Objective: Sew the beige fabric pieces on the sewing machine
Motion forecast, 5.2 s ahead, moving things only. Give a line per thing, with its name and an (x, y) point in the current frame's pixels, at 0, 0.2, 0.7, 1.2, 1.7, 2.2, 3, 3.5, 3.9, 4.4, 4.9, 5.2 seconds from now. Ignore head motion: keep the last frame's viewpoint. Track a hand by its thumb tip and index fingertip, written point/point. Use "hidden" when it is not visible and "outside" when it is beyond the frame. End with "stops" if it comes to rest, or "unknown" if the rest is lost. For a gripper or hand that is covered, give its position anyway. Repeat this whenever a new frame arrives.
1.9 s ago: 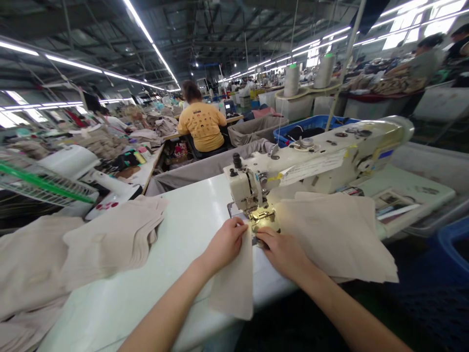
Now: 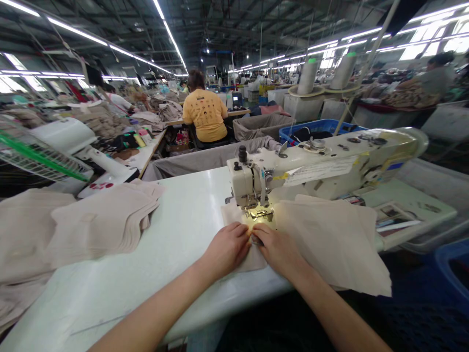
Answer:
beige fabric piece: (247, 238) (244, 231) (243, 230) (241, 229) (229, 230) hidden hidden hidden hidden hidden hidden hidden
beige fabric piece: (330, 242) (330, 242) (330, 242) (330, 242) (330, 242) (324, 237) (326, 235) (268, 260) (240, 246) (236, 249) (236, 253) (238, 255)
small dark thread snips: hidden (260, 238) (264, 242) (264, 243) (266, 246) (321, 271) (320, 274) (304, 297) (288, 273) (272, 249) (276, 250) (277, 251)
left hand: (251, 242)/(251, 245) (248, 237)/(251, 237) (247, 241)/(253, 234) (246, 242)/(249, 232) (230, 261)/(237, 251) (230, 226)/(232, 216) (284, 253)/(296, 245) (214, 283)/(234, 278) (201, 255)/(206, 263) (205, 248)/(202, 264) (198, 253)/(192, 236) (197, 255)/(207, 248)
right hand: (261, 241)/(251, 237) (263, 240)/(254, 234) (268, 247)/(261, 241) (269, 245)/(261, 239) (268, 248)/(260, 243) (310, 269)/(304, 255) (310, 267)/(301, 269) (309, 297)/(284, 284) (265, 252)/(263, 249) (258, 247)/(262, 248) (259, 248)/(264, 248) (259, 249)/(265, 250)

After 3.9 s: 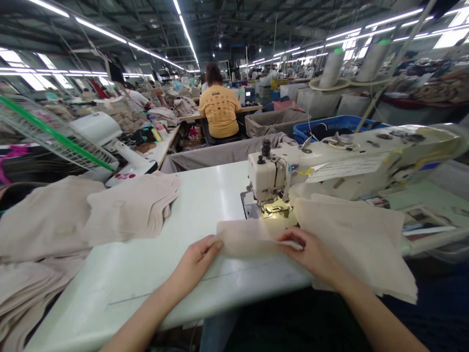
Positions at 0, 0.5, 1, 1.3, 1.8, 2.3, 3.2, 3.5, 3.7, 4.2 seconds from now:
beige fabric piece: (256, 238) (251, 240) (250, 244) (252, 246) (255, 247) (254, 247) (249, 245) (249, 244) (249, 245) (251, 235)
small dark thread snips: (306, 267) (289, 243) (292, 244) (293, 245) (294, 246) (294, 245) (289, 240) (289, 239) (288, 239) (279, 240)
left hand: (221, 243)/(225, 252) (223, 237)/(220, 252) (216, 241)/(209, 226) (215, 243)/(224, 238) (216, 242)/(224, 236) (215, 243)/(223, 237) (218, 237)/(223, 236) (219, 237)/(223, 235) (219, 237)/(223, 235) (224, 228)/(226, 228)
right hand: (283, 246)/(280, 243) (275, 240)/(278, 241) (276, 241)/(279, 242) (275, 243)/(280, 244) (276, 242)/(281, 245) (276, 244)/(282, 246) (277, 235)/(276, 240) (276, 233)/(276, 238) (276, 235)/(275, 238) (278, 238)/(273, 236)

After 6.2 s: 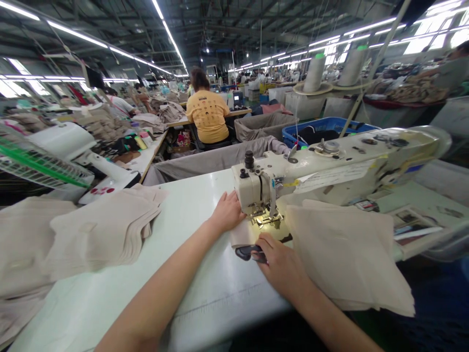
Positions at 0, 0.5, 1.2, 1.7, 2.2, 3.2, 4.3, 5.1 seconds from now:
beige fabric piece: (243, 223) (238, 213) (233, 202) (234, 202) (227, 256) (224, 231) (221, 233) (225, 256)
small dark thread snips: (258, 255) (259, 254) (259, 254) (259, 253) (270, 258) (262, 242) (264, 255) (265, 257)
left hand: (245, 211)/(245, 207) (252, 246)/(258, 246) (247, 233)/(256, 226) (247, 231)/(255, 224) (258, 266)/(263, 251) (249, 236)/(254, 231) (248, 246)/(255, 233) (255, 259)/(257, 245)
right hand: (259, 254)/(256, 250) (262, 252)/(253, 239) (261, 253)/(254, 241) (261, 253)/(254, 240) (273, 257)/(261, 245) (265, 243)/(254, 236) (266, 254)/(258, 249) (267, 256)/(257, 247)

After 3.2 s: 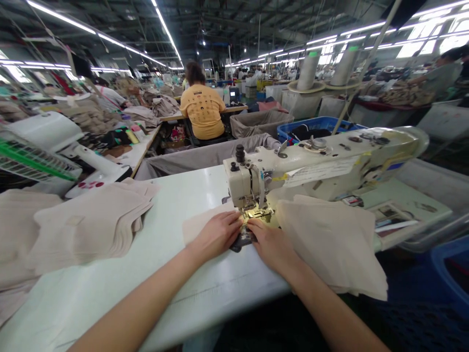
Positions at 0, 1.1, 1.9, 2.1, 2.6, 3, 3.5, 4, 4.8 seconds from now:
beige fabric piece: (215, 225) (212, 227) (215, 249) (215, 247) (215, 246) (214, 242) (212, 219) (212, 218) (206, 241)
small dark thread snips: (252, 236) (254, 247) (255, 249) (255, 249) (254, 249) (256, 249) (251, 235) (250, 241) (255, 240)
left hand: (240, 230)/(245, 225) (239, 239)/(245, 227) (245, 251)/(248, 238) (245, 252)/(247, 238) (244, 251)/(250, 238) (245, 254)/(252, 241) (239, 226)/(244, 223) (237, 227)/(245, 219) (231, 248)/(241, 236)
right hand: (255, 236)/(245, 230) (255, 246)/(249, 242) (257, 248)/(248, 241) (257, 248)/(248, 240) (259, 248)/(249, 241) (260, 248)/(248, 241) (253, 235)/(245, 229) (256, 241)/(246, 230) (257, 240)/(250, 232)

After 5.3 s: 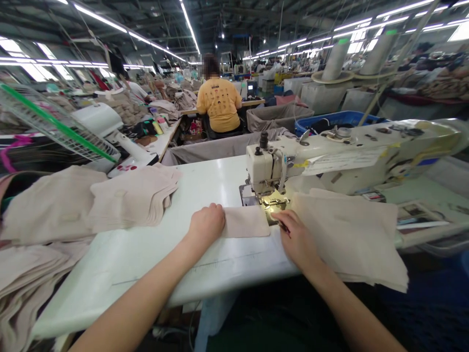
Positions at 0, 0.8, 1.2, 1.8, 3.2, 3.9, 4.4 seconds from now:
beige fabric piece: (238, 222) (231, 224) (233, 218) (233, 218) (230, 197) (232, 197) (262, 248)
small dark thread snips: (282, 226) (272, 237) (271, 232) (272, 232) (268, 225) (267, 229) (272, 236)
left hand: (220, 214)/(218, 215) (253, 222)/(256, 214) (262, 220)/(264, 212) (263, 218)/(264, 211) (258, 210)/(262, 206) (257, 210)/(261, 203) (262, 232)/(267, 227)
right hand: (284, 228)/(269, 216) (281, 235)/(264, 231) (280, 231)/(264, 226) (280, 228)/(264, 224) (274, 224)/(262, 216) (273, 225)/(262, 217) (278, 237)/(265, 229)

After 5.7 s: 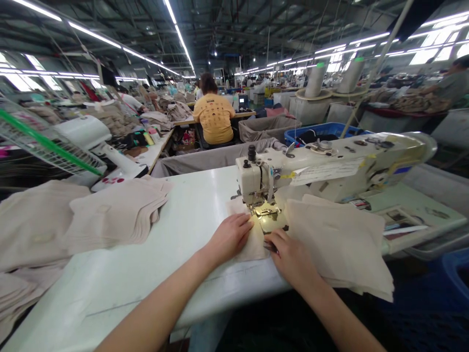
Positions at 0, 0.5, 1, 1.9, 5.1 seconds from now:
beige fabric piece: (249, 230) (249, 229) (249, 229) (247, 229) (247, 257)
left hand: (249, 231)/(254, 227) (248, 232)/(255, 225) (248, 234)/(256, 225) (249, 234)/(254, 222) (252, 242)/(253, 225)

